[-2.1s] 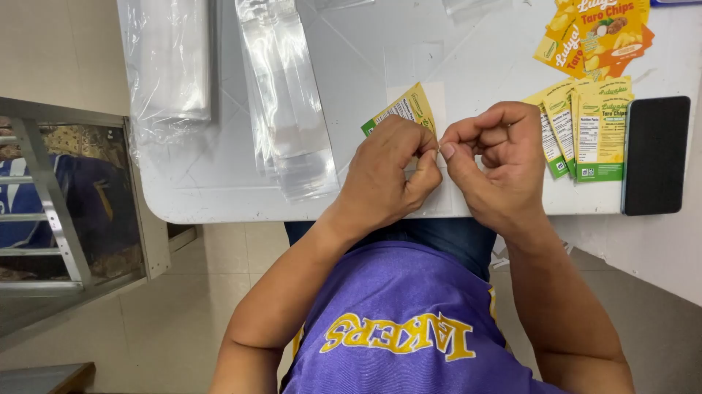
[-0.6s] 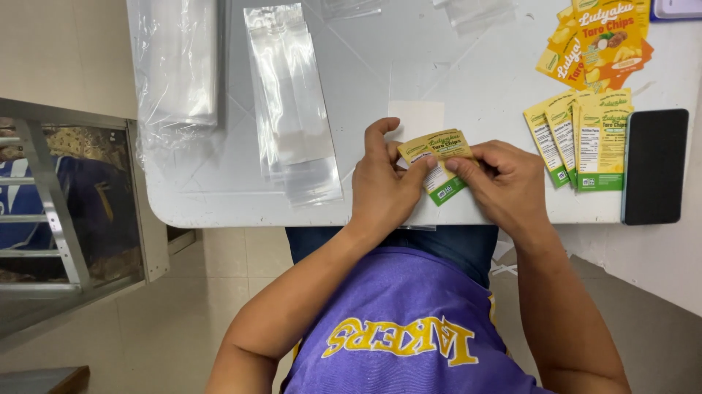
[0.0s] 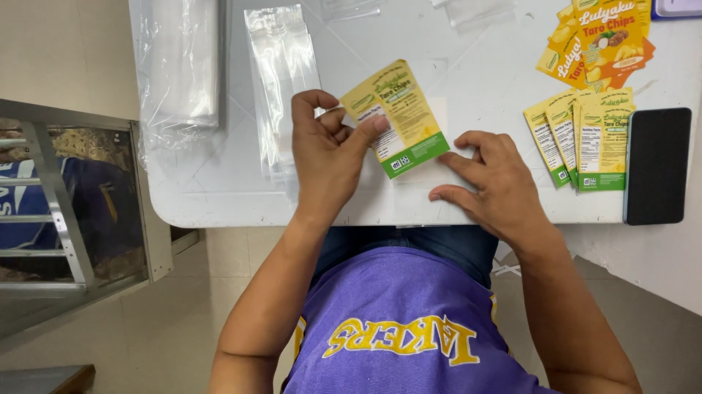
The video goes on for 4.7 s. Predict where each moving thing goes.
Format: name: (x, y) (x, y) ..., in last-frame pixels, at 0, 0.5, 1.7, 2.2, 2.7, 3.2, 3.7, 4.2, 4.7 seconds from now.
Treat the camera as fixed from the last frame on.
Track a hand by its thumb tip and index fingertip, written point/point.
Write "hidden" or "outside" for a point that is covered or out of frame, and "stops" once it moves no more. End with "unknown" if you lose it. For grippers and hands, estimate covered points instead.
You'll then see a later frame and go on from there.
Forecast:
yellow and green nutrition label: (396, 118) (426, 142) stops
left hand: (391, 117)/(338, 100) (418, 143)/(403, 128) (416, 141)/(405, 123) (415, 141)/(405, 122) (416, 141)/(405, 120) (416, 142)/(405, 120) (416, 140)/(406, 122) (411, 143)/(405, 123) (414, 148)/(382, 76)
right hand: (433, 185)/(441, 150) (438, 156)/(457, 151) (443, 151)/(462, 153) (441, 152)/(464, 152) (442, 152)/(465, 152) (442, 152)/(465, 152) (439, 136)/(462, 132) (449, 84)/(463, 93) (427, 112)/(422, 104)

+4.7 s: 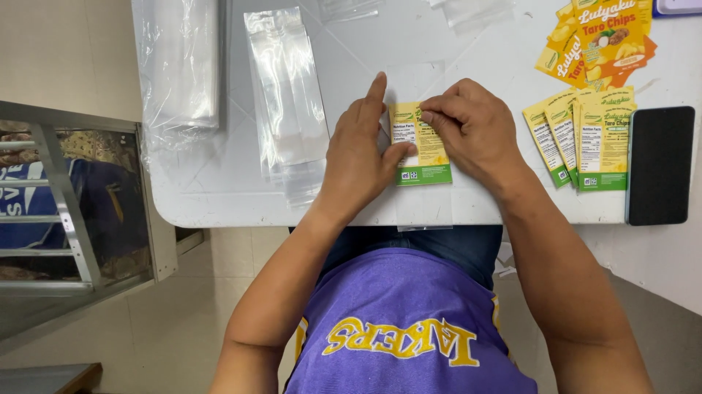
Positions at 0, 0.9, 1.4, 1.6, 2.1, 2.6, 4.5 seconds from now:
yellow and green nutrition label: (421, 143) (429, 141) (413, 145) (418, 148) (420, 145) (425, 158) outside
clear plastic pouch: (421, 148) (431, 145) (419, 148) (424, 148) (422, 145) (423, 157) outside
white backing paper: hidden (426, 176) (395, 270) (463, 271) (468, 213) hidden hidden
left hand: (413, 148)/(380, 77) (405, 146)/(379, 94) (371, 260)/(378, 227) (443, 247)/(448, 236) (464, 221)/(464, 213) (433, 226)/(435, 190) (272, 2)/outside
right hand: (426, 113)/(422, 105) (423, 108)/(417, 102) (393, 163)/(420, 104) (411, 158)/(424, 103) (421, 150)/(426, 112) (464, 121)/(464, 104) (502, 284)/(497, 282)

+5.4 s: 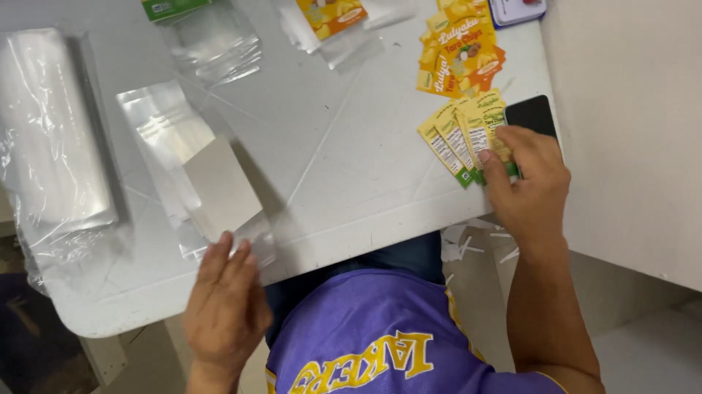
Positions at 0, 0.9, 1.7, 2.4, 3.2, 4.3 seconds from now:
yellow and green nutrition label: (490, 134) (487, 121) (317, 200) (316, 218) (311, 209) (310, 206)
clear plastic pouch: (223, 188) (322, 148) (314, 159) stops
left hand: (259, 276)/(260, 257) (359, 227)/(355, 215) (317, 201)/(286, 189) (329, 206)/(318, 215) (331, 203)/(318, 216) (332, 199)/(319, 213)
right hand: (483, 156)/(493, 136) (493, 158)/(487, 148) (333, 246)/(340, 212) (352, 201)/(354, 179) (344, 202)/(355, 187) (348, 197)/(360, 178)

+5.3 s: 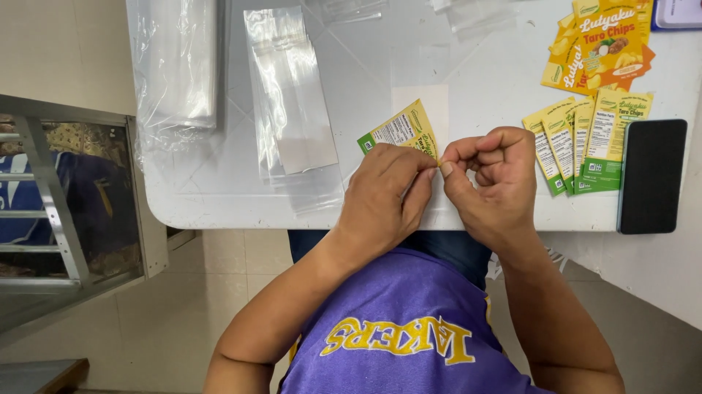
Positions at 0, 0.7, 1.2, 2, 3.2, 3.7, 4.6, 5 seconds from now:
yellow and green nutrition label: (403, 142) (394, 147) (392, 150) (399, 152) (395, 150) (402, 152) (401, 152) (414, 157)
left hand: (431, 168)/(435, 166) (430, 168)/(430, 171) (428, 169)/(428, 175) (434, 173)/(432, 180) (433, 170)/(430, 177) (435, 175)/(433, 180) (433, 176)/(431, 182) (429, 185)/(428, 189)
right hand: (446, 166)/(481, 149) (443, 164)/(462, 163) (444, 165)/(458, 171) (442, 176)/(477, 164) (448, 173)/(476, 168) (444, 179)/(480, 166) (443, 179)/(478, 160) (457, 167)/(487, 151)

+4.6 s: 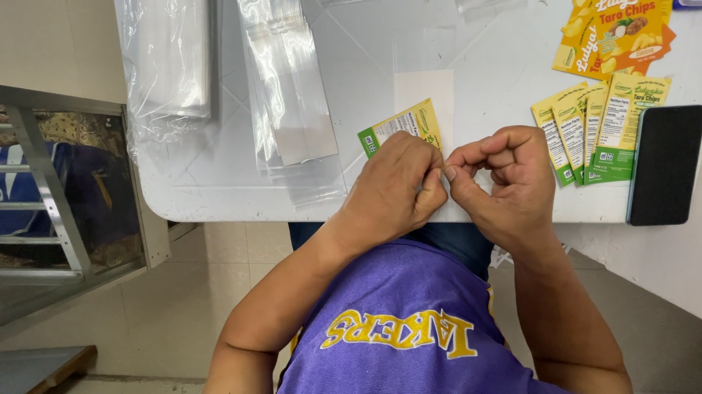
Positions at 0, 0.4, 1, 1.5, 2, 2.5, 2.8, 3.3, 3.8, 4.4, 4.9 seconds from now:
yellow and green nutrition label: (404, 141) (418, 146) (414, 159) (411, 170) (413, 169) (421, 117) stops
white backing paper: hidden (449, 166) (438, 164) (413, 162) hidden hidden hidden hidden hidden hidden hidden
left hand: (437, 167)/(435, 174) (433, 177)/(432, 181) (448, 195)/(411, 159) (415, 160)/(395, 133) (421, 160)/(396, 129) (405, 122)/(380, 77) (408, 126)/(403, 97) (417, 133)/(404, 112) (418, 131)/(410, 102) stops
right hand: (448, 169)/(485, 150) (463, 158)/(495, 140) (458, 165)/(474, 146) (426, 178)/(405, 163) (424, 182)/(414, 174) (443, 139)/(457, 150) (446, 142)/(461, 146) stops

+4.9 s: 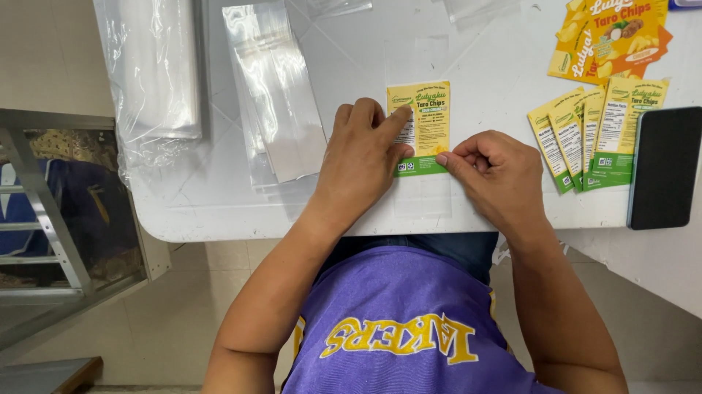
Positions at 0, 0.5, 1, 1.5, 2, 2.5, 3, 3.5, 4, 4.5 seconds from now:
white backing paper: hidden hidden hidden hidden hidden hidden hidden hidden (416, 272) (445, 262)
left hand: (410, 146)/(404, 112) (410, 146)/(404, 111) (411, 143)/(404, 108) (409, 143)/(404, 108) (408, 142)/(404, 109) (406, 141)/(405, 106) (386, 134)/(391, 91) (392, 126)/(370, 58) (377, 259)/(387, 257) (418, 249)/(421, 247)
right hand: (443, 153)/(456, 157) (443, 154)/(455, 158) (443, 152)/(455, 156) (443, 150)/(456, 156) (447, 149)/(460, 154) (442, 77)/(469, 83) (429, 95)/(427, 94) (433, 97)/(427, 93) (392, 164)/(428, 95) (430, 155)/(433, 116)

